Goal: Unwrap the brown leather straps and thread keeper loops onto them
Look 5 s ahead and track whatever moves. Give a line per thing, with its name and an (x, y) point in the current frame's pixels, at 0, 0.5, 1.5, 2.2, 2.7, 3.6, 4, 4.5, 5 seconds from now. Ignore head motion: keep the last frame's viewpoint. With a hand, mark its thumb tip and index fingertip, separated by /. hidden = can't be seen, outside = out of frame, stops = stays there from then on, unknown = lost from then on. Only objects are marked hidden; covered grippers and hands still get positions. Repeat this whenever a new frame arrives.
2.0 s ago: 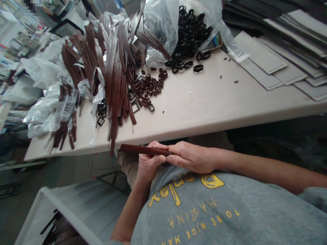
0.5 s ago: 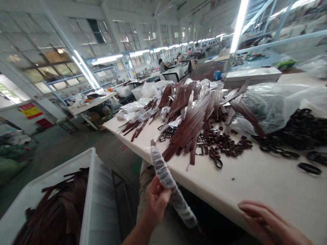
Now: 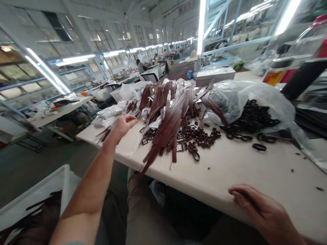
brown leather strap: (161, 140) (164, 146) hidden (288, 225) (215, 212) (215, 226) (215, 215) (223, 208) (225, 200)
small brown keeper loop: hidden hidden hidden hidden hidden hidden hidden (193, 149) (193, 156)
left hand: (135, 122)/(133, 121) (166, 155)/(161, 158) (254, 225)/(240, 181) (233, 184)/(227, 176) (209, 192)/(204, 177) (219, 239)/(222, 227) (215, 216)/(219, 217) (188, 152)/(192, 150) (195, 156)/(193, 154)

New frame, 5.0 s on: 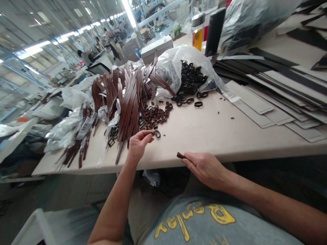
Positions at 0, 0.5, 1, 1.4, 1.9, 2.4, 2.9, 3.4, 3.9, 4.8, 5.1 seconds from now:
brown leather strap: (182, 157) (173, 155) (173, 164) (173, 163) (173, 164) (170, 167) (171, 167) (170, 173) (170, 171) (163, 172) (163, 142)
small brown keeper loop: (152, 135) (162, 155) (168, 162) (171, 162) (169, 162) (161, 163) (161, 165) (169, 172) (162, 168) (174, 175) (170, 154)
left hand: (153, 134)/(153, 133) (161, 154)/(163, 153) (165, 162)/(169, 158) (171, 165)/(170, 156) (167, 164)/(166, 157) (161, 164)/(160, 159) (160, 165)/(160, 161) (172, 176)/(170, 168) (160, 170)/(159, 164) (174, 178)/(175, 169) (211, 200)/(205, 171)
right hand: (182, 159)/(184, 164) (172, 158)/(177, 164) (173, 168)/(183, 179) (171, 166)/(170, 171) (172, 169)/(172, 168) (174, 174)/(180, 175) (172, 175)/(177, 172) (174, 180)/(182, 190) (177, 180)/(184, 181) (173, 179)/(173, 185) (165, 164)/(169, 171)

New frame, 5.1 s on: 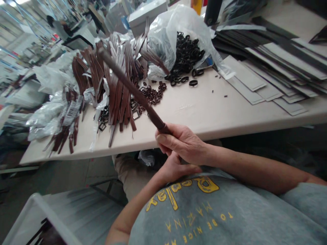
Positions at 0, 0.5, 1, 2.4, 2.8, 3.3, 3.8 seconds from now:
brown leather strap: (156, 120) (232, 139) (200, 158) (212, 120) (207, 114) (206, 115) (153, 143)
clear plastic sleeve: hidden hidden (93, 134) (93, 134) (96, 135) (100, 137) (142, 148)
left hand: (201, 170)/(197, 147) (166, 162)/(172, 158) (198, 154)/(197, 149) (140, 110)/(140, 114) (106, 112)/(99, 110) (97, 112)/(100, 114) (132, 126)/(128, 117)
right hand: (158, 138)/(162, 145) (284, 101)/(265, 112) (199, 165)/(199, 170) (204, 108)/(199, 111) (202, 113)/(198, 113) (201, 113)/(199, 114) (155, 150)/(151, 152)

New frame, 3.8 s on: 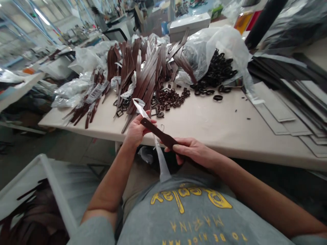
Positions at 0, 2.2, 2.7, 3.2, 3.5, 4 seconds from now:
brown leather strap: (168, 141) hidden hidden (165, 153) (150, 160) (152, 160)
clear plastic sleeve: (156, 142) hidden hidden (108, 148) (110, 158) (126, 154)

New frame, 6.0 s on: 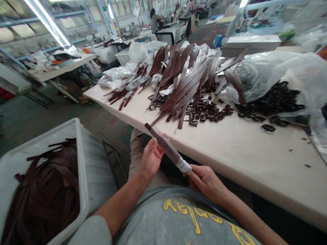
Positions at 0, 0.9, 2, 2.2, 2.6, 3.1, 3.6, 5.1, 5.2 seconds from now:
brown leather strap: (176, 158) (194, 168) (212, 181) (211, 179) (208, 178) (210, 182) (223, 178) (222, 160) (223, 163)
clear plastic sleeve: (180, 162) (198, 173) hidden hidden hidden hidden hidden hidden hidden
left hand: (159, 141)/(163, 137) (187, 155)/(183, 147) (195, 162)/(192, 156) (203, 166)/(198, 157) (212, 173)/(205, 161) (213, 187)/(212, 180) (211, 144)/(209, 145) (228, 168)/(225, 159) (229, 169)/(226, 159)
right hand: (184, 169)/(186, 180) (202, 184)/(207, 193) (221, 189)/(220, 195) (216, 183)/(214, 189) (203, 180)/(208, 184) (209, 187)/(213, 193) (226, 182)/(227, 193) (222, 164)/(218, 169) (222, 164)/(217, 169)

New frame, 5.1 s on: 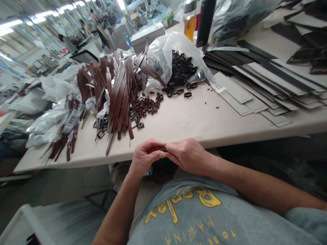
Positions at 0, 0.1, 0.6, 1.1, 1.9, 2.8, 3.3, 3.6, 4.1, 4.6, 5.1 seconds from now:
brown leather strap: (162, 149) (163, 151) (166, 152) (166, 154) (159, 159) (133, 166) (44, 120) hidden hidden hidden hidden
clear plastic sleeve: hidden hidden hidden hidden hidden (137, 166) (43, 118) hidden hidden hidden hidden
small brown keeper loop: (163, 149) (162, 151) (159, 151) (160, 153) (169, 161) (99, 154) hidden hidden hidden hidden hidden
brown leather strap: hidden hidden hidden hidden hidden hidden hidden (115, 106) (114, 108) (154, 148) (166, 130)
left hand: (165, 154)/(163, 146) (165, 157)/(164, 147) (160, 154)/(159, 149) (161, 158)/(159, 151) (168, 164)/(167, 157) (117, 162)/(120, 154) (23, 106)/(2, 104) (111, 120)/(107, 123) (116, 128)/(121, 134) (175, 171)/(174, 176) (205, 183)/(206, 170)
right hand: (163, 153)/(168, 156) (162, 154)/(166, 157) (169, 157)/(176, 160) (175, 162)/(181, 161) (171, 167)/(176, 166) unknown

